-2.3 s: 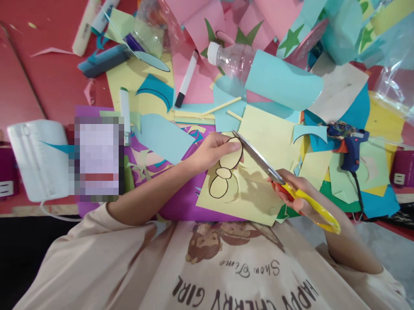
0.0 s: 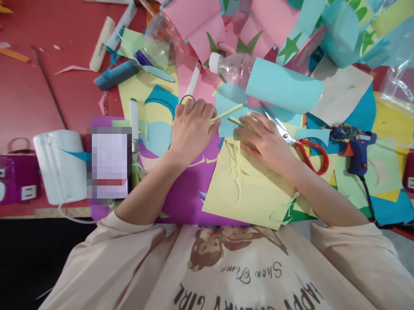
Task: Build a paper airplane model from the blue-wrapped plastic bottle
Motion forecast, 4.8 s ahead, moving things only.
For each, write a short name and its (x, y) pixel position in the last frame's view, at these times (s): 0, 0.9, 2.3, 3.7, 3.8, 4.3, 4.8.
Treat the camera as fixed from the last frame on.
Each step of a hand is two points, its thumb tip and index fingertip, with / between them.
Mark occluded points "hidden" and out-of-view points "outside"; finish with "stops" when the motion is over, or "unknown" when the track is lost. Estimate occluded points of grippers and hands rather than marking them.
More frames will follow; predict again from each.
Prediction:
yellow paper propeller cutout: (185, 103) (183, 129) stops
light blue U-shaped paper piece: (231, 105) (231, 105) (231, 105) (251, 142) (248, 161) (251, 168) (252, 172)
thin yellow paper strip: (227, 113) (208, 83) (247, 127) (249, 133) stops
left hand: (222, 120)/(215, 119) (202, 111)/(208, 109) (227, 133)/(230, 131) (216, 128)/(221, 133) (232, 138)/(231, 143) (252, 158)/(244, 167) (253, 164)/(234, 173)
right hand: (241, 143)/(235, 132) (238, 158)/(228, 134) (252, 137)/(249, 141) (264, 142)/(266, 147) (255, 158)/(259, 160) (338, 148)/(347, 148) (346, 159)/(356, 153)

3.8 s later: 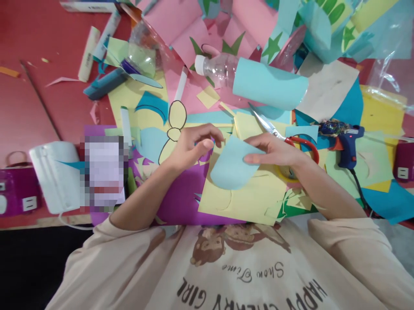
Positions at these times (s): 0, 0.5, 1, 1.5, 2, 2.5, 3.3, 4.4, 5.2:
dark blue hot glue gun: (345, 137) (345, 137) (346, 135) (376, 141) (374, 132) (352, 139) (291, 159) (262, 164) (264, 162)
light blue U-shaped paper piece: (234, 163) (240, 168) (242, 173) (241, 173) (241, 174) (241, 173) (236, 165) (237, 172) (237, 171)
left hand: (216, 142)/(220, 146) (242, 159)/(236, 168) (243, 164)/(227, 174) (244, 166)/(227, 174) (244, 166)/(227, 174) (244, 165)/(226, 174) (239, 154)/(230, 166) (241, 157)/(225, 168) (240, 157)/(222, 167)
right hand: (243, 159)/(249, 160) (326, 144)/(334, 143) (336, 154)/(346, 147) (349, 158)/(369, 154) (365, 146)/(373, 148) unknown

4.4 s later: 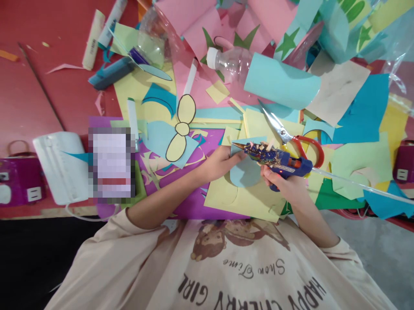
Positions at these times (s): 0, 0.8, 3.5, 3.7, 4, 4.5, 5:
dark blue hot glue gun: (277, 161) (278, 160) (310, 160) (307, 161) (299, 161) (307, 160) (310, 161)
right hand: (263, 169)/(268, 178) (264, 169)/(269, 178) (289, 168)/(291, 175) (287, 168)/(289, 176) (280, 168)/(282, 176) (286, 167)/(286, 175) (289, 168)/(290, 175)

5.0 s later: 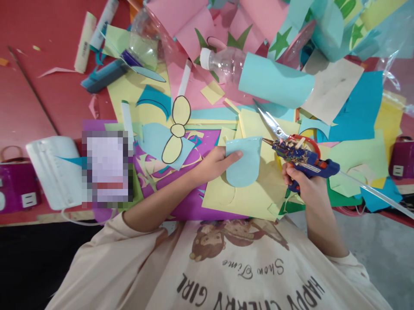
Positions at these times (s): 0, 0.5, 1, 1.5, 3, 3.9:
dark blue hot glue gun: (305, 160) (315, 155) (369, 120) (353, 122) stops
light blue U-shaped paper piece: (243, 162) (244, 161) (247, 170) (248, 175) (242, 175) (242, 178)
thin yellow paper strip: (242, 126) (242, 126) (242, 126) (242, 126) (285, 149) (247, 159)
left hand: (245, 153)/(233, 163) (244, 152)/(232, 164) (247, 162)/(227, 170) (249, 167)/(230, 174) (241, 196)/(251, 181) (230, 159)/(230, 159)
right hand: (285, 167)/(287, 174) (296, 163)/(297, 165) (363, 121)/(364, 129) (293, 137)/(296, 144) (291, 149)/(288, 151) (266, 160)/(263, 162)

